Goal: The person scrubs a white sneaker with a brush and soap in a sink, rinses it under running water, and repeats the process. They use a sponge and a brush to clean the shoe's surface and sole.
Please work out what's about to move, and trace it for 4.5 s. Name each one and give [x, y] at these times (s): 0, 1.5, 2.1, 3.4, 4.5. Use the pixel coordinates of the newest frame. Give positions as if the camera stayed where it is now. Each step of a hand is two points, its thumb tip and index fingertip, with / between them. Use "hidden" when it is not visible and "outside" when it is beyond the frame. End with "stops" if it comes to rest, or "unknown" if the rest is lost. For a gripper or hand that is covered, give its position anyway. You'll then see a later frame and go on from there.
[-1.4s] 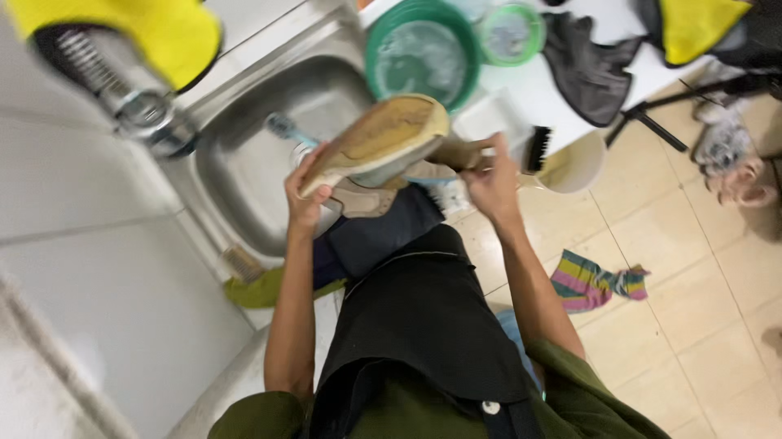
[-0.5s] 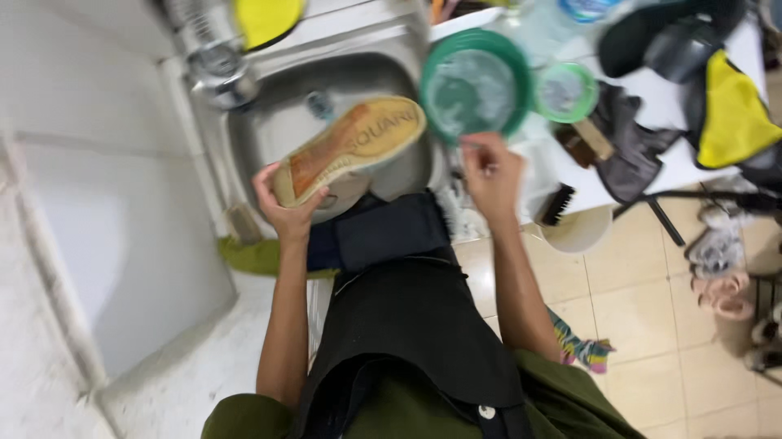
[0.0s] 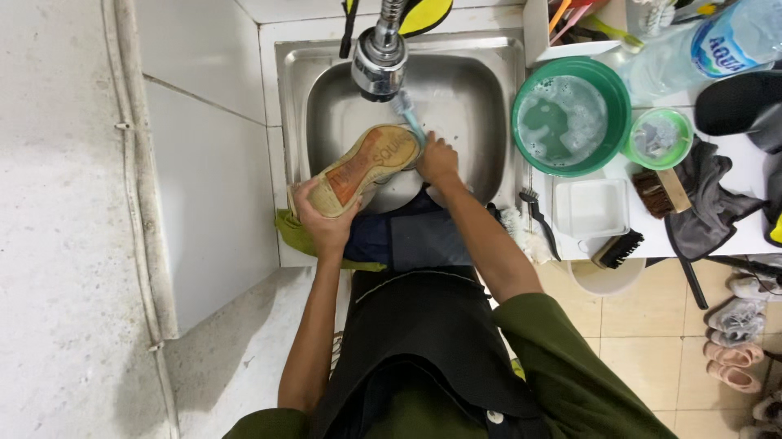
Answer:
beige-white sneaker: [364, 171] [427, 182] [431, 175] [392, 164] [379, 170]
light blue long-handled brush: [414, 123] [576, 130] stops
small wooden scrub brush with pale bristles: [295, 199] [299, 177] [512, 119] [443, 133] [385, 150]
left hand: [361, 197]/[315, 179] [416, 220]/[399, 174] [428, 203]/[410, 159] [389, 190]/[369, 146] [379, 197]/[368, 153]
right hand: [422, 158]/[431, 134] [278, 197]/[302, 161] [505, 106]/[521, 79] [439, 131]/[449, 116] [372, 157]/[387, 146]

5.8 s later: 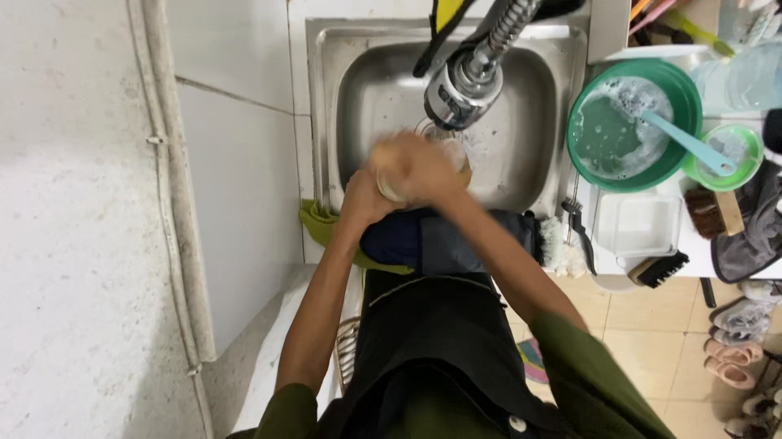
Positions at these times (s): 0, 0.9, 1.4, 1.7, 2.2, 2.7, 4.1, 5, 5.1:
beige-white sneaker: [422, 171] [412, 174] [419, 168] [404, 174] [423, 167] [414, 170] [408, 167] [388, 169] [382, 166]
small wooden scrub brush with pale bristles: [389, 157] [464, 162] [357, 180] [431, 136] [368, 183] [462, 144] [423, 170] stops
left hand: [410, 199]/[396, 164] [404, 203]/[381, 160] [408, 191]/[384, 147] [403, 203]/[380, 157] [397, 199]/[375, 165] [406, 204]/[385, 158] [410, 195]/[381, 151] [395, 192]/[379, 121] [392, 198]/[378, 126]
right hand: [379, 169]/[392, 145] [451, 153]/[457, 163] [346, 189]/[349, 175] [418, 135]/[426, 129] [356, 193]/[370, 176] [456, 130]/[458, 133] [404, 173]/[423, 159] [400, 178]/[421, 151] [407, 178]/[424, 158]

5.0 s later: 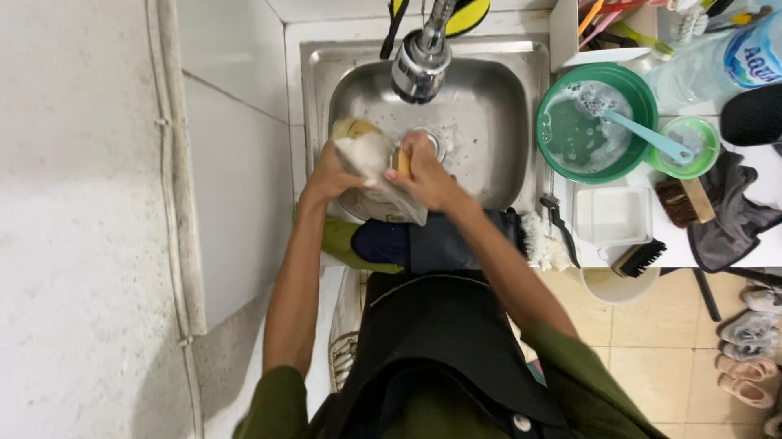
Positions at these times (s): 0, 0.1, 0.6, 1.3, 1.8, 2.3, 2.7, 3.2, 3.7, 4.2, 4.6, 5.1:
beige-white sneaker: [373, 167] [366, 162] [365, 178] [401, 177] [395, 164] [396, 160] [393, 163] [406, 166] [409, 176] [411, 186] [407, 174] [397, 169]
small wooden scrub brush with pale bristles: [401, 162] [401, 163] [377, 166] [419, 180] [400, 191] [389, 183] [437, 150] [410, 198] [447, 147] [433, 149] [416, 203] [402, 200]
left hand: [379, 188]/[363, 124] [376, 191]/[362, 127] [401, 214]/[378, 150] [427, 216]/[422, 160] [412, 197]/[388, 148] [414, 206]/[386, 149] [411, 198]/[367, 142] [411, 199]/[376, 147] [424, 211]/[398, 151] [430, 221]/[414, 159] [418, 204]/[412, 156] [419, 203]/[391, 151]
right hand: [382, 171]/[401, 148] [388, 171]/[404, 155] [363, 186]/[380, 164] [411, 195]/[426, 184] [378, 207]/[392, 173] [380, 209]/[407, 200] [419, 152]/[432, 148] [394, 214]/[404, 189] [442, 136]/[445, 139] [415, 162]/[429, 150] [403, 220]/[406, 194] [390, 224]/[414, 213]

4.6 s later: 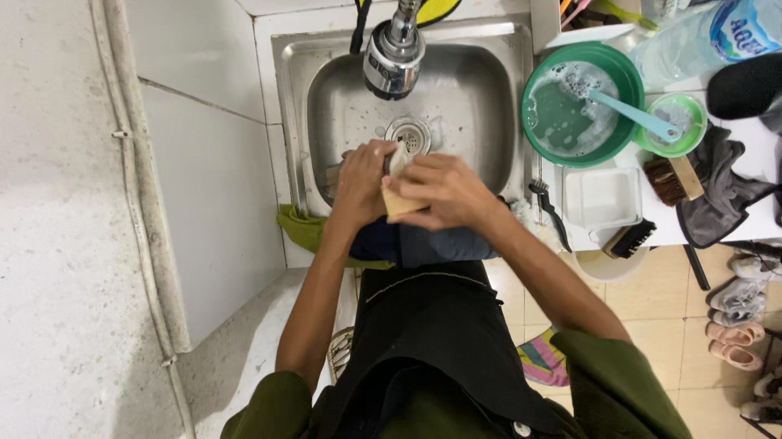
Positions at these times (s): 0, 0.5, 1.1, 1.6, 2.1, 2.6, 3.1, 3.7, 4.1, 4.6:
beige-white sneaker: [391, 168] [379, 165] [383, 176] [375, 163] [366, 168] [358, 176] [360, 176] [381, 163] [378, 172] [362, 171]
small wooden scrub brush with pale bristles: [401, 200] [386, 198] [400, 189] [378, 195] [407, 131] [378, 166] [355, 172] [370, 185] [381, 161] [415, 175]
left hand: [405, 198]/[395, 149] [405, 199]/[372, 147] [411, 204]/[391, 154] [397, 199]/[362, 148] [391, 199]/[339, 146] [381, 199]/[341, 163] [377, 197]/[337, 157] [402, 194]/[378, 146] [408, 198]/[378, 134] [381, 204]/[331, 145]
right hand: [389, 218]/[391, 191] [375, 224]/[400, 211] [392, 207]/[404, 186] [360, 221]/[383, 199] [396, 128]/[408, 129] [385, 162]/[389, 154] [348, 181]/[353, 173] [365, 201]/[377, 185] [375, 175]/[377, 153] [410, 185]/[416, 175]

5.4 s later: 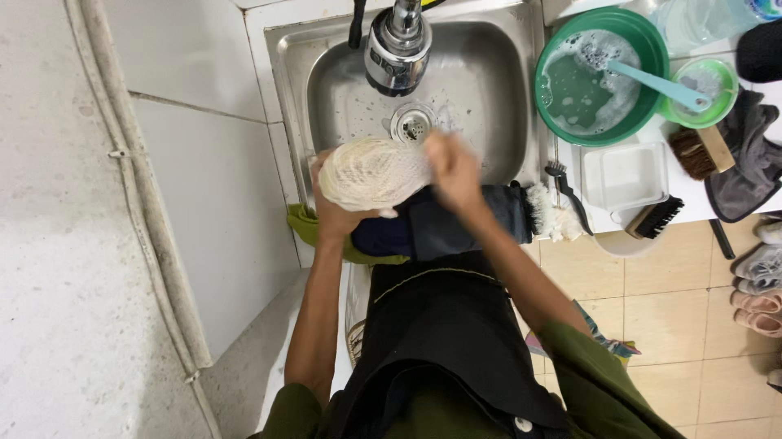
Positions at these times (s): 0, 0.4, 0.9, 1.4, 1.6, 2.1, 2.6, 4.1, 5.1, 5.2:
beige-white sneaker: [375, 173] [382, 174] [414, 152] [375, 137] [371, 148] [385, 155] [409, 157] [412, 172] [372, 173] [370, 180]
small wooden scrub brush with pale bristles: [434, 149] [435, 138] [448, 100] [412, 143] [399, 163] [458, 135] [468, 135] stops
thin black-handled brush: [568, 194] [568, 194] [568, 194] [568, 194] [568, 194] [568, 194] [568, 194] [460, 160] [372, 201] [368, 161]
left hand: [390, 204]/[347, 158] [403, 207]/[350, 155] [425, 249]/[439, 192] [355, 117]/[338, 117] [365, 147]/[348, 141] [368, 152]/[349, 141] [400, 156]/[388, 161] [416, 201]/[394, 150] [373, 198]/[355, 157] [376, 207]/[362, 164]
right hand: [427, 147]/[433, 139] [436, 131]/[438, 125] [424, 101]/[446, 88] [404, 151]/[417, 136] [391, 183]/[409, 172] [459, 125]/[462, 125] [488, 144]/[487, 136] [461, 159]/[443, 147] [389, 199]/[372, 201] [379, 164]/[373, 167]

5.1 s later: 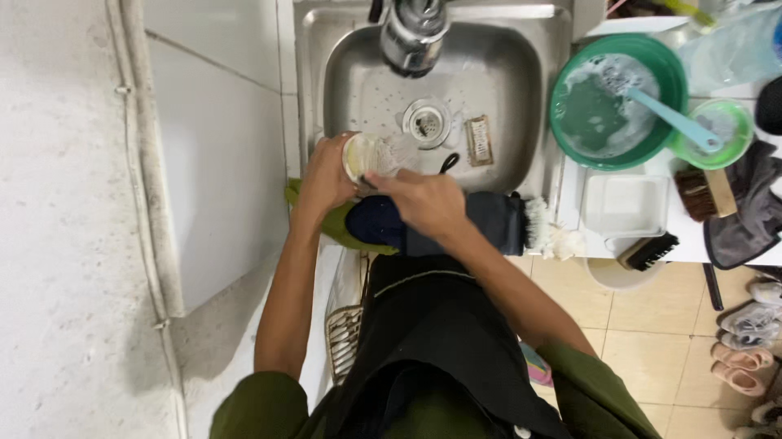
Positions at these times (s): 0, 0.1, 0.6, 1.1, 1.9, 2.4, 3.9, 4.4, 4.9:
thin black-handled brush: [370, 182] [374, 142] [375, 178] [384, 159] [396, 130] [407, 178] [413, 130] [425, 177] [425, 143]
left hand: [373, 183]/[363, 139] [375, 193]/[369, 148] [372, 188]/[362, 138] [363, 182]/[351, 134] [369, 189]/[358, 133] [369, 178]/[347, 131] [355, 186]/[331, 137] stops
right hand: [388, 185]/[371, 184] [384, 148]/[378, 150] [387, 184]/[379, 178] [387, 171]/[387, 162] [396, 135]/[393, 126] [404, 181]/[408, 177] [411, 134]/[411, 124] [424, 179]/[425, 170] [422, 145]/[425, 140]

